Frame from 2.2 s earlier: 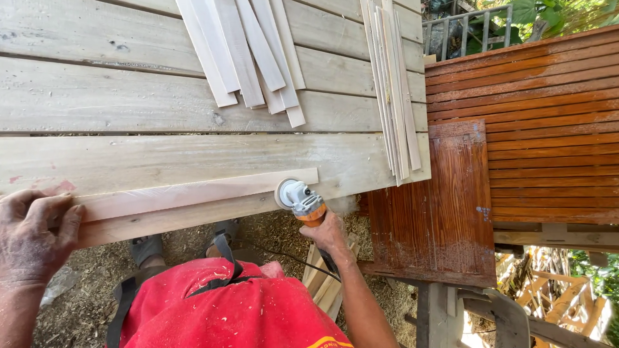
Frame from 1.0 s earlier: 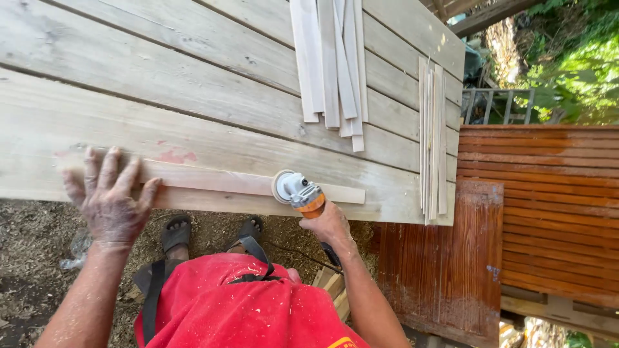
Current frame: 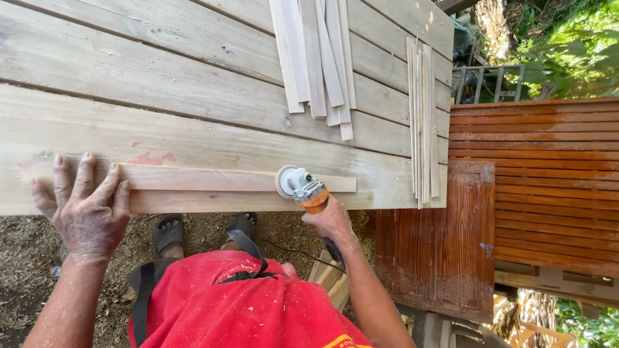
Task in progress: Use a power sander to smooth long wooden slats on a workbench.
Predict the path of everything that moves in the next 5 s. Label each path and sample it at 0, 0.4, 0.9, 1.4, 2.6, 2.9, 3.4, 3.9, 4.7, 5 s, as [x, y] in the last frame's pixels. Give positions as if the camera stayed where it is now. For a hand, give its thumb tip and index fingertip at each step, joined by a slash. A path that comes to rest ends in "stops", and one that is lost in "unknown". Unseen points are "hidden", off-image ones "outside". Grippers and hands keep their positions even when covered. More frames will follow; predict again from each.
orange and silver power sander: [310, 195] [355, 204] [240, 188] [175, 191] [319, 197] [356, 200] [390, 212] [329, 194] [333, 188] [351, 193]
pale pinkish wooden slat: [213, 180] [208, 176] [216, 173] [179, 202] [243, 177] [251, 173] [241, 168] [251, 163] [264, 173] [261, 176]
left hand: [126, 182]/[113, 170] [127, 181]/[115, 171] [140, 173]/[132, 164] [55, 201]/[42, 178] [163, 187]/[157, 158] [158, 182]/[162, 159] [145, 186]/[129, 172] [164, 165]/[146, 141] [193, 173]/[165, 155] [193, 177]/[158, 159]
right hand: [305, 217]/[314, 201] [340, 217]/[349, 216] [243, 217]/[250, 184] [185, 224]/[190, 189] [317, 223]/[323, 201] [351, 221]/[361, 210] [377, 221]/[381, 220] [326, 218]/[336, 200] [330, 211]/[338, 194] [349, 213]/[355, 201]

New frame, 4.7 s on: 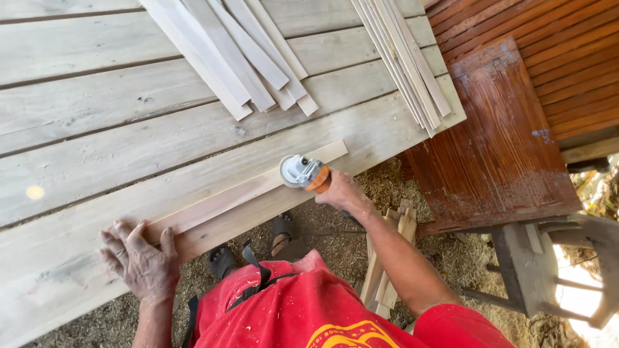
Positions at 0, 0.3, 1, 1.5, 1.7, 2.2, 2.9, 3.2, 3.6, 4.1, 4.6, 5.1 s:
orange and silver power sander: [313, 176] [338, 171] [374, 166] [323, 187] [275, 207] [328, 186] [394, 193] [376, 191] [301, 182] [261, 206] [313, 170] [335, 160]
pale pinkish wooden slat: [237, 195] [239, 198] [241, 201] [245, 199] [248, 196] [246, 198] [215, 190] [121, 165] [207, 218] [211, 221] [210, 228] [223, 223]
left hand: [166, 231]/[140, 225] [168, 234]/[137, 231] [172, 239]/[138, 237] [174, 235]/[155, 231] [175, 234]/[158, 227] [163, 240]/[147, 230] [200, 201]/[191, 207] [152, 194]/[139, 194] [158, 240]/[156, 239] [168, 255]/[131, 236] [171, 270]/[138, 244] [166, 275]/[132, 251]
right hand: [318, 200]/[322, 178] [342, 192]/[347, 175] [367, 186]/[377, 177] [329, 205]/[333, 191] [290, 227]/[292, 201] [335, 207]/[339, 190] [377, 203]/[380, 198] [361, 203]/[363, 198] [299, 206]/[306, 189] [273, 228]/[276, 203] [318, 193]/[323, 170] [337, 180]/[344, 167]

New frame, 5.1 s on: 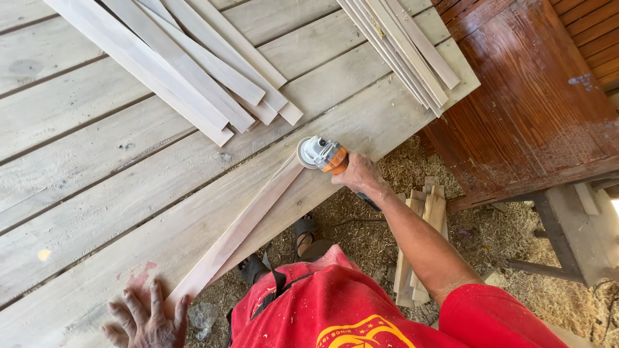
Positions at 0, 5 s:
pale pinkish wooden slat: [232, 239] [163, 71]
left hand: [185, 297]/[151, 279] [249, 240]/[242, 210]

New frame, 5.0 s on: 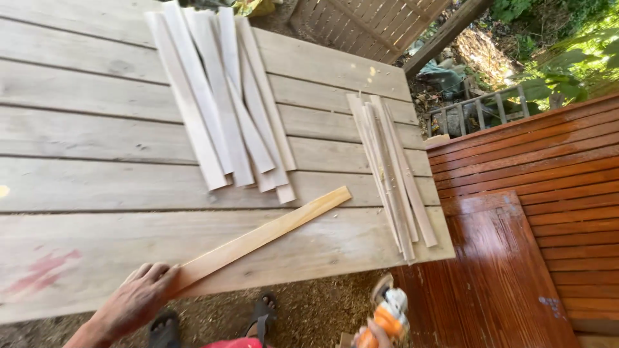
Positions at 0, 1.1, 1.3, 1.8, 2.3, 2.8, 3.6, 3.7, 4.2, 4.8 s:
orange and silver power sander: hidden [168, 262] [194, 256] [254, 247] [289, 247] [330, 246] [284, 238] [272, 238] [199, 235] [211, 255]
pale yellowish wooden slat: [247, 243] [172, 237] [173, 239] [179, 238] [176, 238] [183, 237] [174, 238] [178, 238] [175, 236] [180, 238]
left hand: [163, 296]/[176, 260] [94, 243]/[105, 231] [95, 243]/[103, 231] [94, 245]/[101, 235] [86, 249]/[93, 235] [88, 247]/[94, 234] [89, 248]/[99, 232] [93, 247]/[103, 230] [88, 247]/[95, 227] [121, 240]/[90, 218]

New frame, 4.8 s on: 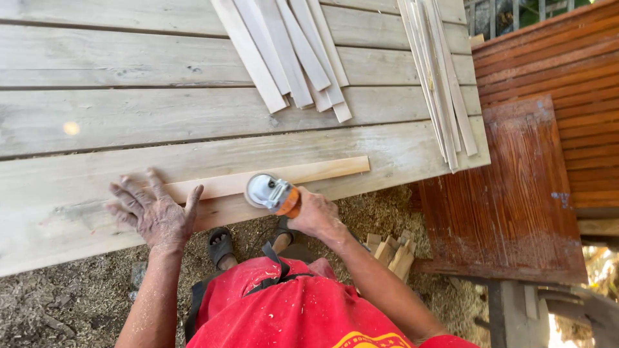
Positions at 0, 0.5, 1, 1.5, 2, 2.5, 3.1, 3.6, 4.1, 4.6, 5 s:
orange and silver power sander: [281, 197] [343, 186] [376, 185] [381, 174] [285, 200] [389, 186] [414, 218] [331, 191] [309, 183] [350, 180] [360, 180]
pale yellowish wooden slat: [247, 182] [254, 176] [246, 179] [247, 182] [257, 183] [243, 191] [154, 110] [248, 175] [232, 182] [228, 187] [227, 190]
left hand: [195, 188]/[153, 166] [202, 189]/[135, 170] [199, 188]/[129, 173] [197, 193]/[132, 179] [191, 193]/[149, 178] [227, 199]/[210, 176] [202, 168]/[197, 174] [220, 195]/[212, 194] [189, 194]/[117, 181] [186, 197]/[111, 187] [187, 199]/[109, 195]
right hand: [289, 220]/[294, 191] [347, 209]/[354, 186] [375, 207]/[384, 190] [376, 194]/[385, 186] [304, 224]/[307, 200] [380, 204]/[388, 199] [399, 223]/[398, 218] [330, 220]/[338, 196] [315, 213]/[322, 189] [352, 205]/[359, 187] [362, 203]/[368, 187]

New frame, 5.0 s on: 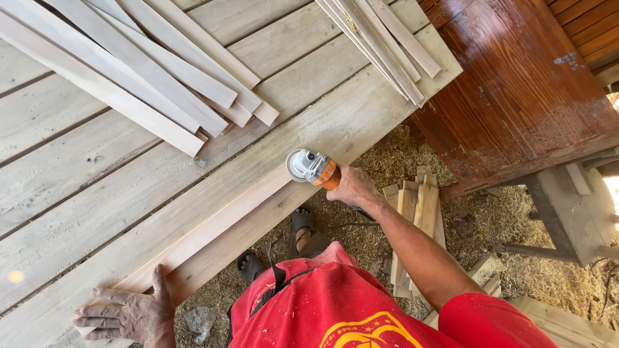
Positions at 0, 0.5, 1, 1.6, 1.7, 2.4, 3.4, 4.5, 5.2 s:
orange and silver power sander: [321, 171] [336, 172] [334, 173] [256, 200] [255, 203] [305, 217] [369, 160] [219, 220] [267, 217]
pale yellowish wooden slat: [198, 237] [203, 236] [206, 230] [227, 229] [225, 230] [231, 235] [219, 226] [185, 238] [184, 238]
left hand: [157, 268]/[91, 292] [157, 269]/[91, 293] [159, 267]/[101, 283] [185, 267]/[159, 255] [189, 268]/[157, 250] [169, 261]/[137, 257] [160, 259]/[129, 260] [136, 270]/[95, 267] [137, 270]/[91, 269]
right hand: [331, 195]/[333, 173] [341, 196]/[346, 176] [338, 198]/[346, 177] [271, 228]/[267, 194] [272, 231]/[271, 199] [322, 239]/[320, 211] [362, 182]/[371, 171] [237, 241]/[237, 217] [274, 240]/[276, 209]

